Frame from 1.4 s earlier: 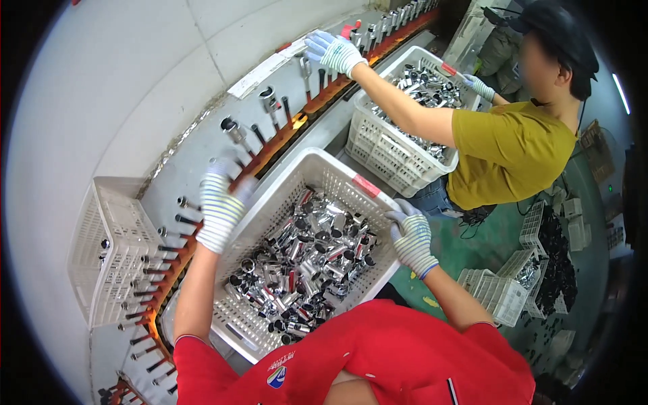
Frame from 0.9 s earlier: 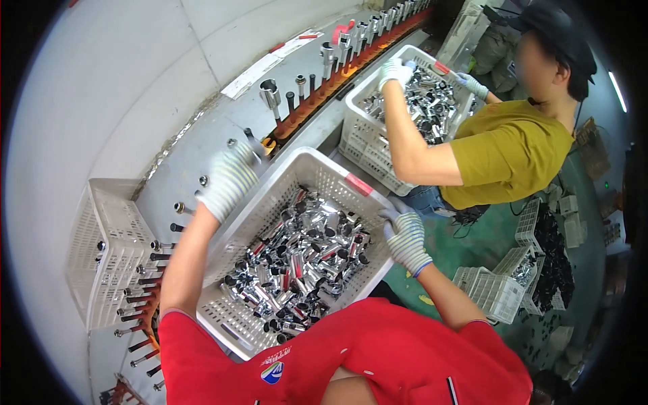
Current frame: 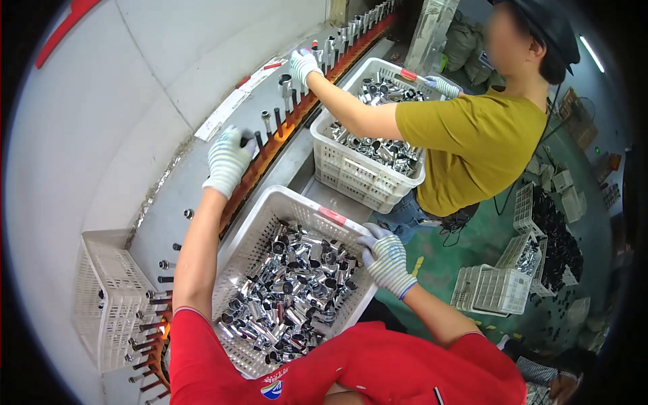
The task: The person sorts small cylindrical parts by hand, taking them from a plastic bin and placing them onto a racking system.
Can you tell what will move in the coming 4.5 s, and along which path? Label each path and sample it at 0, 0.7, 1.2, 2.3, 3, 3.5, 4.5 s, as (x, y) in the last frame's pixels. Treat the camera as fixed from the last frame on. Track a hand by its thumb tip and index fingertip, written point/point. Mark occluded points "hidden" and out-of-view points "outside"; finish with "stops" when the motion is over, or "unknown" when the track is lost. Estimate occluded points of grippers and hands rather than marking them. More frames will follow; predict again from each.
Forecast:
chrome cylindrical part: hidden (282, 81) (258, 107) hidden hidden hidden hidden
chrome cylindrical part: hidden hidden hidden hidden hidden (315, 297) (220, 317)
left hand: (253, 143)/(250, 139) (240, 189)/(240, 178) (265, 124)/(252, 101) (359, 296)/(357, 276) (341, 337)/(333, 317) (316, 314)/(309, 300) (217, 330)/(223, 318)
right hand: (366, 251)/(361, 241) (364, 252)/(359, 243) (365, 259)/(361, 247) (374, 246)/(366, 238) (381, 241)/(373, 234) (384, 239)/(376, 232) (254, 168)/(246, 149)

